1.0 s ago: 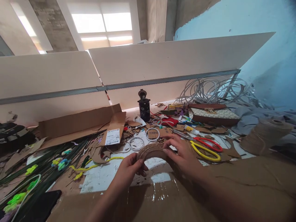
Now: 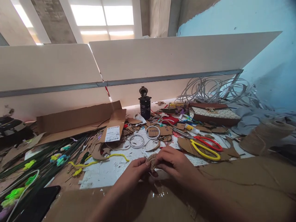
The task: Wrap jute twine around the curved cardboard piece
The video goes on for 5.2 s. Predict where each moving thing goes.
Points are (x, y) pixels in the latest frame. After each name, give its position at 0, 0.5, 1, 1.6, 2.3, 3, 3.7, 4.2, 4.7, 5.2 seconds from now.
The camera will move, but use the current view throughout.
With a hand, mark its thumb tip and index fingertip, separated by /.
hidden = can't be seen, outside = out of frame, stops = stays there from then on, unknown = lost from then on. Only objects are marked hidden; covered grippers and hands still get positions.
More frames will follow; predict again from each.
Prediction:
left hand: (155, 161)/(155, 165) (158, 163)/(159, 166) (159, 169)/(159, 167) (158, 171)/(157, 167) (158, 169)/(157, 167) (158, 171)/(158, 167) (162, 170)/(157, 168) (161, 173)/(159, 167) (159, 175)/(157, 168) (158, 168)/(153, 168)
right hand: (157, 164)/(155, 168) (158, 164)/(156, 168) (157, 163)/(156, 168) (156, 166)/(156, 169) (157, 166)/(158, 170) (156, 166)/(158, 168) (157, 166)/(158, 168) (160, 166)/(154, 156) stops

